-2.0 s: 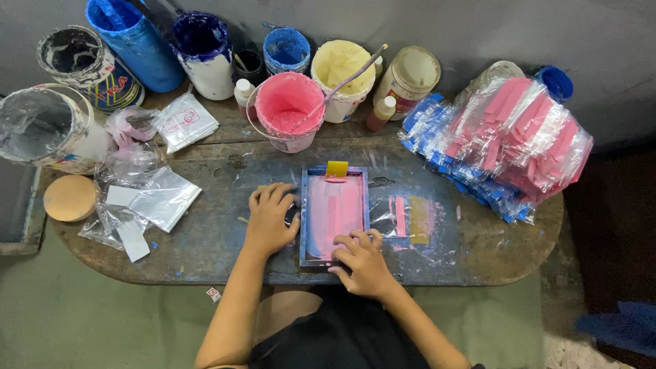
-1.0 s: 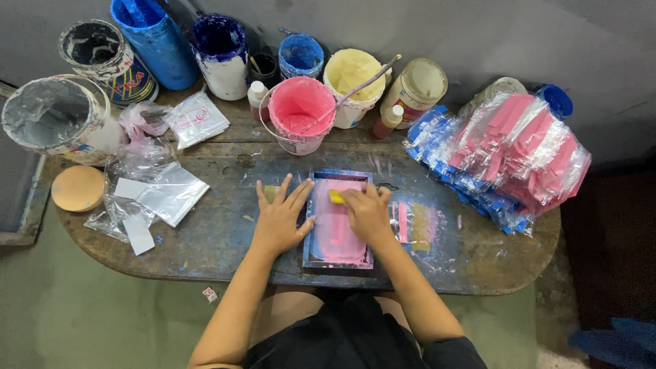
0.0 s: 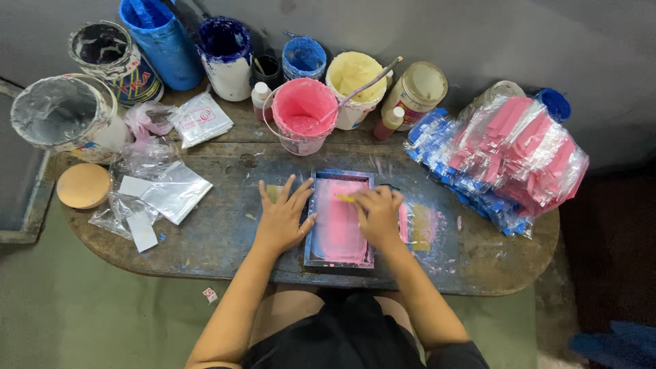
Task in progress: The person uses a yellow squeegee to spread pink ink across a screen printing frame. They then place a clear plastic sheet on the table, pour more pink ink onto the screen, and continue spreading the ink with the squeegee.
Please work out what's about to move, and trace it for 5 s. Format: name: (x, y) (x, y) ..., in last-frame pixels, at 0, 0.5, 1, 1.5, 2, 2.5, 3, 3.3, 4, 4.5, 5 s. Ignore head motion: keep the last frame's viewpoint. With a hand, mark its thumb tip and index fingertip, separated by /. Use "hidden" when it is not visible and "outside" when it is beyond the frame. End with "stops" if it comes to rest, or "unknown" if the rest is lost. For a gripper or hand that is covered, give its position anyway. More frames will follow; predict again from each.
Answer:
yellow squeegee: (347, 199) (325, 190) (322, 231) (336, 254) (348, 187) (335, 211) (338, 252) (355, 190) (350, 228) (353, 234) (354, 194)
right hand: (354, 203)/(351, 201) (333, 194)/(326, 190) (329, 233)/(322, 227) (342, 255)/(335, 247) (355, 190)/(351, 187) (348, 216)/(337, 211) (350, 254)/(340, 250) (362, 194)/(357, 191) (365, 234)/(352, 227) (361, 240)/(358, 238) (367, 199)/(358, 195)

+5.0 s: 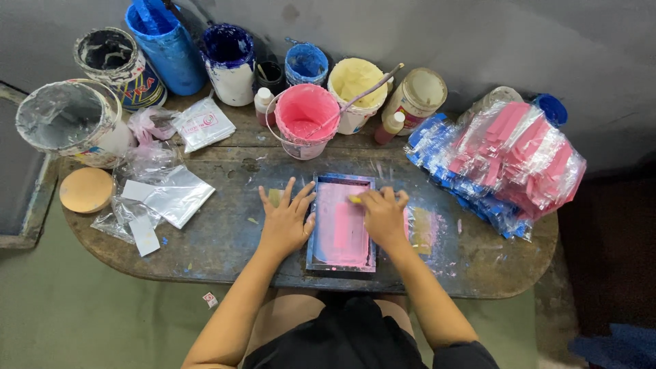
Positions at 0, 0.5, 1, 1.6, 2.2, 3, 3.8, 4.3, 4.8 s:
yellow squeegee: (356, 199) (350, 252) (357, 186) (337, 228) (352, 233) (351, 230) (338, 195) (329, 233) (347, 226)
right hand: (368, 203)/(360, 199) (365, 262)/(353, 253) (361, 195)/(361, 194) (348, 235)/(339, 228) (360, 239)/(355, 236) (367, 237)/(354, 229) (343, 197)/(340, 196) (339, 238)/(332, 232) (354, 232)/(348, 231)

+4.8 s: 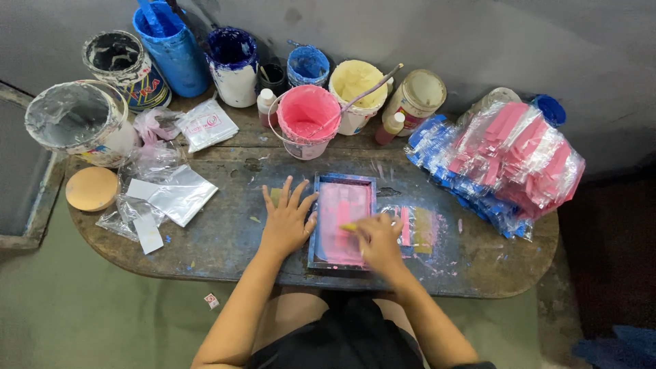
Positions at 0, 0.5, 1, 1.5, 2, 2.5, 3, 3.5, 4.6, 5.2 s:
yellow squeegee: (348, 227) (341, 202) (342, 253) (359, 193) (352, 214) (349, 251) (354, 224) (343, 193) (356, 199) (340, 249)
right hand: (355, 232)/(350, 231) (348, 210)/(342, 203) (359, 259)/(345, 250) (365, 200)/(360, 195) (362, 219)/(353, 214) (365, 259)/(350, 250) (356, 230)/(355, 229) (350, 201)/(346, 196) (361, 204)/(360, 204) (353, 257)/(343, 249)

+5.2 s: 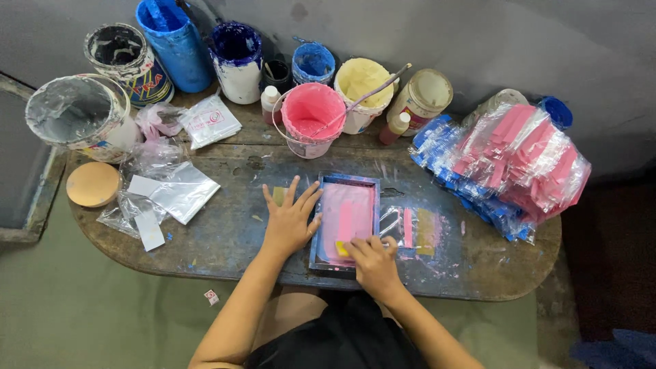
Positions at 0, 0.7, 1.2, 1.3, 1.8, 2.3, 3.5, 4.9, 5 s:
yellow squeegee: (343, 248) (350, 186) (321, 179) stops
blue screen printing frame: (345, 222) (345, 222) (342, 225) (341, 226) (339, 229) (338, 230) (339, 229) (294, 221) (298, 223)
clear plastic sheet with pink stripes: (395, 225) (395, 225) (395, 225) (395, 225) (412, 235) (410, 234) (406, 232) (385, 227) (386, 227)
left hand: (320, 215)/(320, 191) (309, 220)/(309, 210) (312, 231)/(308, 212) (311, 231)/(305, 212) (312, 232)/(303, 211) (308, 230)/(304, 210) (308, 230)/(305, 211) (262, 226)/(256, 206) (267, 227)/(263, 206)
right hand: (356, 256)/(345, 247) (351, 178)/(351, 177) (374, 187)/(371, 176) (395, 200)/(392, 190) (410, 235)/(410, 229) (409, 237)/(408, 232) (409, 236)/(408, 233) (428, 229)/(429, 223) (432, 227)/(430, 222)

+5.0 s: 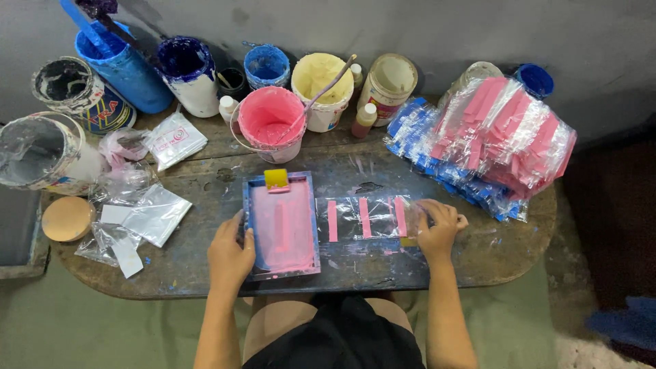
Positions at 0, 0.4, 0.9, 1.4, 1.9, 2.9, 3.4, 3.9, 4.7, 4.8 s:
yellow squeegee: (276, 179) (276, 179) (276, 179) (276, 179) (276, 179) (276, 179) (276, 179) (279, 189) (271, 236) (270, 206)
blue screen printing frame: (281, 224) (298, 224) (301, 223) (287, 229) (281, 233) (302, 219) stops
left hand: (250, 232)/(242, 212) (269, 229)/(263, 214) (272, 226)/(265, 210) (257, 233)/(249, 215) (249, 239)/(241, 223) (276, 223)/(265, 207) (276, 217)/(271, 202) (276, 215)/(268, 194) stops
right hand: (419, 210)/(416, 205) (409, 210)/(407, 208) (339, 228)/(335, 220) (330, 233)/(322, 227) (321, 243)/(315, 235) (338, 228)/(336, 221) (325, 188)/(321, 180) (309, 184)/(305, 181) (313, 225)/(306, 224) (308, 198)/(304, 197)

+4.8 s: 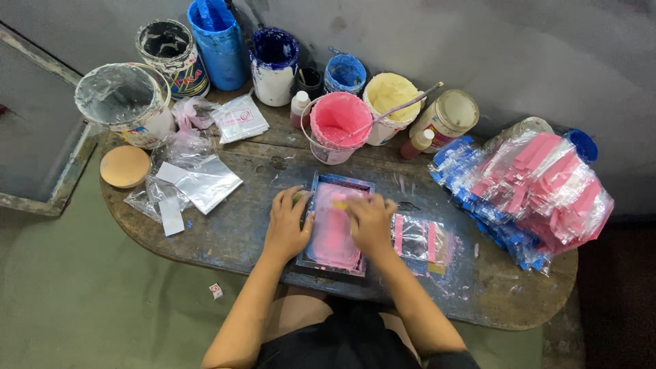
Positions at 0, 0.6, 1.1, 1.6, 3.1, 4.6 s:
yellow squeegee: (341, 204) (327, 191) (317, 217) (328, 265) (356, 218) (336, 225)
left hand: (313, 215)/(311, 195) (308, 212)/(312, 194) (306, 212)/(310, 194) (307, 213)/(312, 195) (305, 232)/(334, 180) (306, 253)/(315, 201)
right hand: (348, 209)/(344, 207) (337, 197)/(331, 190) (331, 224)/(320, 215) (333, 263)/(329, 255) (365, 224)/(353, 216) (346, 231)/(336, 220)

